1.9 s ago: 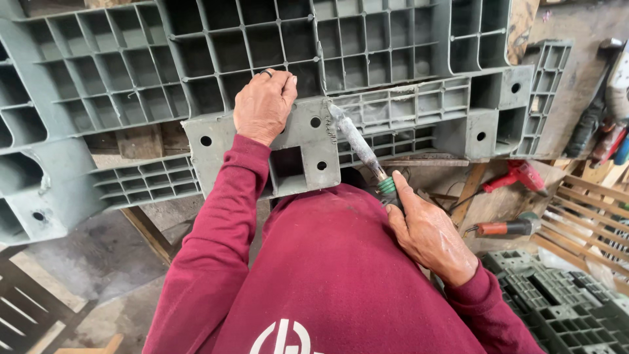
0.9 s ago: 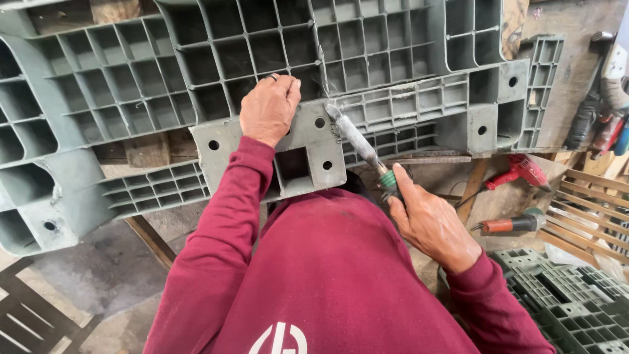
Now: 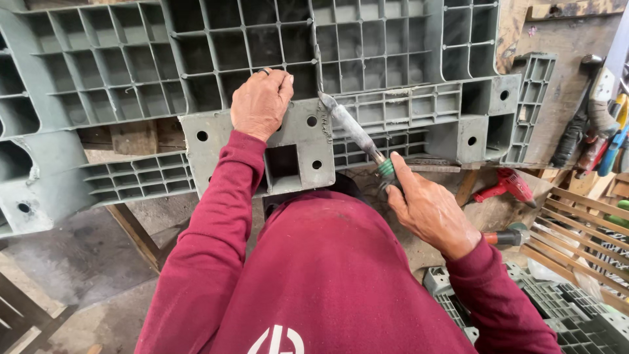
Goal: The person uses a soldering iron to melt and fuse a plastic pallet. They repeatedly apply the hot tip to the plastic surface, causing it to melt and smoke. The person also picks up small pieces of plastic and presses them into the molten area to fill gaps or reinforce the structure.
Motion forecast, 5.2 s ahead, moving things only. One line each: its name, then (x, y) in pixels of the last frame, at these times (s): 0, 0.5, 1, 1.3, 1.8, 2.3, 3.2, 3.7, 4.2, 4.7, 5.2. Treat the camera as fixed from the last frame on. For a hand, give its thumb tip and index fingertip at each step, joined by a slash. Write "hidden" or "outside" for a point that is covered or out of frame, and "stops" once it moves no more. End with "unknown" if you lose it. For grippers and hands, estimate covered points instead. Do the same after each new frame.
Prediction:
soldering iron with green and black handle: (375, 155) (379, 161) (384, 172) (381, 161) (380, 151) (389, 160) (360, 174) (352, 189) (351, 182) (345, 172) (345, 172)
left hand: (289, 77)/(283, 83) (288, 80)/(280, 86) (287, 79)/(279, 87) (287, 78)/(280, 84) (287, 79)/(282, 83) (289, 80)/(283, 83) (301, 78)/(296, 80) (305, 84)/(301, 85) (303, 85)/(301, 84) stops
right hand: (391, 191)/(397, 154) (402, 193)/(401, 156) (409, 204)/(406, 164) (409, 194)/(406, 154) (403, 184)/(401, 147) (413, 194)/(410, 154) (365, 215)/(380, 177) (355, 232)/(373, 197) (351, 224)/(371, 190) (342, 212)/(363, 179) (343, 211)/(366, 180)

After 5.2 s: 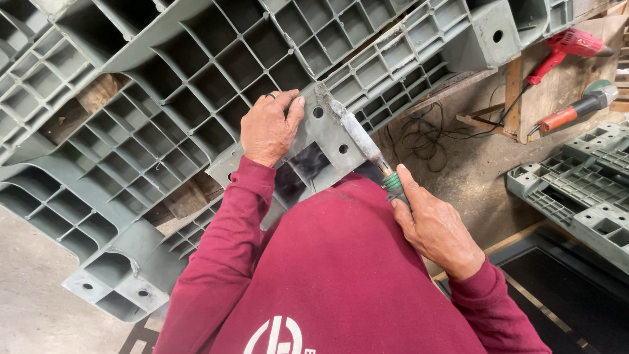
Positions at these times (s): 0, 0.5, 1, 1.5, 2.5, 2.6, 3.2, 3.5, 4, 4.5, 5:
soldering iron with green and black handle: (380, 165) (378, 166) (377, 155) (379, 152) (373, 148) (375, 156) (377, 154) (384, 154) (397, 142) (407, 141) (401, 122)
left hand: (302, 101)/(298, 97) (302, 101)/(299, 97) (303, 101)/(299, 97) (301, 101)/(298, 97) (299, 99)/(297, 93) (296, 97)/(295, 91) (296, 97)/(295, 93) (295, 95)/(294, 90) (295, 136)/(282, 124) (326, 161)/(299, 159) (330, 159)/(303, 156)
right hand: (395, 204)/(403, 164) (392, 206)/(399, 165) (392, 194)/(400, 152) (395, 191)/(401, 150) (391, 184)/(395, 144) (394, 193)/(397, 152) (395, 191)/(399, 150) (403, 192)/(408, 150) (429, 166)/(420, 130) (444, 156)/(425, 124) (441, 133)/(418, 101)

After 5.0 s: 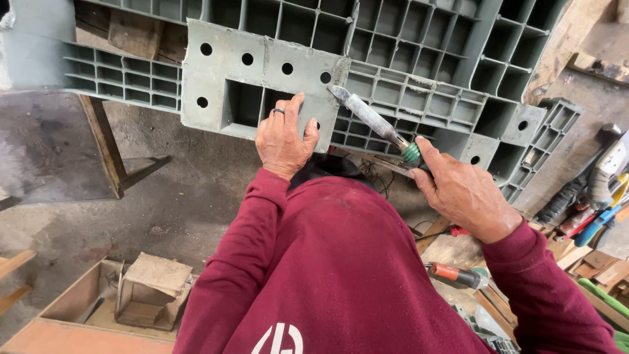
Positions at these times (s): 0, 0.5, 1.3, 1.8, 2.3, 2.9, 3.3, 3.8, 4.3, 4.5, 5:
soldering iron with green and black handle: (397, 141) (405, 118) (400, 130) (395, 139) (389, 150) (384, 145) (385, 150) (384, 144) (392, 123) (394, 117) (402, 111)
left hand: (314, 121)/(299, 94) (315, 123)/(300, 96) (313, 121)/(300, 95) (310, 117)/(300, 95) (317, 26)/(315, 11) (317, 21)/(311, 24) (319, 20)/(312, 22) (319, 18)/(312, 21) (318, 18)/(312, 21) (318, 19)/(311, 22) (315, 23)/(311, 25)
right hand: (415, 174)/(422, 137) (422, 152)/(430, 115) (419, 162)/(424, 128) (414, 170)/(419, 137) (395, 187)/(411, 157) (388, 184)/(403, 156) (389, 183)/(406, 154) (388, 178)/(405, 150) (394, 158)/(415, 129) (396, 153)/(417, 124) (405, 146)/(419, 120)

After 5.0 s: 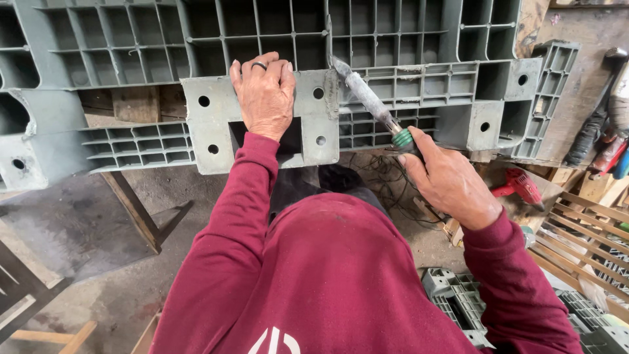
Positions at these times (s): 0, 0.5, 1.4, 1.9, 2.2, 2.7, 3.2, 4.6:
soldering iron with green and black handle: (391, 124) (391, 158) (475, 96) (457, 64) (441, 59) (451, 64) (445, 80) (444, 58)
left hand: (287, 64)/(285, 66) (289, 67)/(286, 70) (290, 81)/(284, 82) (298, 80)/(293, 77) (299, 78)/(295, 79) stops
right hand: (403, 156)/(409, 127) (408, 191)/(412, 158) (482, 153)/(482, 109) (508, 81)/(488, 52) (490, 55)/(470, 46) (501, 52)/(467, 56) (495, 63)/(467, 70) (500, 58)/(475, 48)

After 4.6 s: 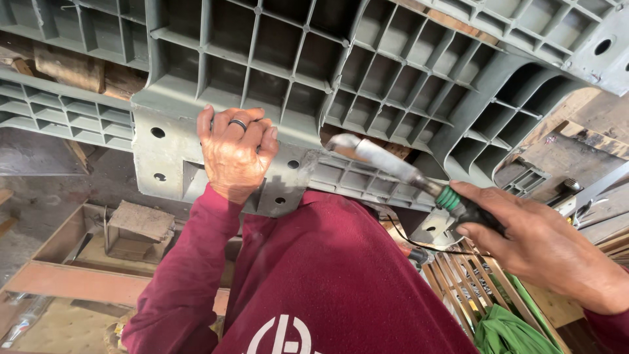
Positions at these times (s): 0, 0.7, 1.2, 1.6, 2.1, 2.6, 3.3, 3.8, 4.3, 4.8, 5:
soldering iron with green and black handle: (427, 185) (416, 179) (418, 176) (417, 173) (418, 173) (420, 171) (421, 180) (385, 203) (378, 209) (356, 214) (351, 220)
left hand: (273, 132)/(267, 129) (279, 139)/(272, 135) (279, 138)/(271, 132) (277, 138)/(269, 131) (277, 138)/(269, 131) (277, 136)/(269, 131) (278, 132)/(271, 129) (266, 122)/(257, 122) (263, 105)/(248, 105) (252, 90)/(252, 76) (262, 82)/(260, 67)
right hand: (463, 237)/(456, 193) (454, 190)/(446, 188) (456, 188)/(446, 187) (454, 187)/(444, 181) (460, 186)/(450, 180) (461, 182)/(452, 179) (461, 198)/(448, 191) (405, 239)/(408, 200) (396, 245)/(401, 206) (368, 249)/(380, 218) (359, 254)/(372, 223)

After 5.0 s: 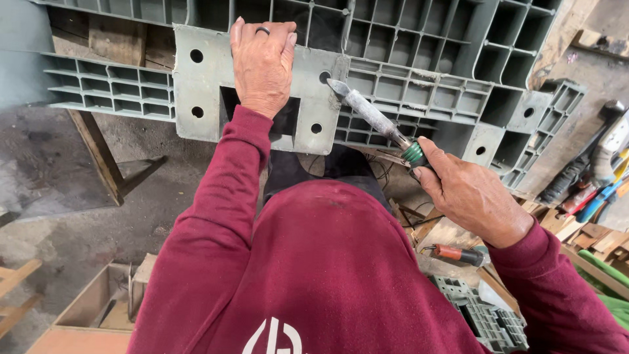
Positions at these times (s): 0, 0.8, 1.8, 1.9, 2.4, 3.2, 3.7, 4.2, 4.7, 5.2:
soldering iron with green and black handle: (400, 140) (393, 159) (397, 152) (397, 164) (391, 163) (393, 154) (403, 125) (401, 160) (404, 145) (406, 144)
left hand: (294, 37)/(290, 27) (294, 30)/(290, 26) (295, 28)/(291, 24) stops
right hand: (418, 172)/(422, 137) (409, 194)/(416, 159) (414, 187)/(420, 153) (413, 200)/(418, 166) (408, 199)/(412, 165) (409, 187)/(416, 153) (419, 160)/(426, 125) (422, 192)/(425, 156) (424, 176)/(425, 142) (424, 179)/(429, 145)

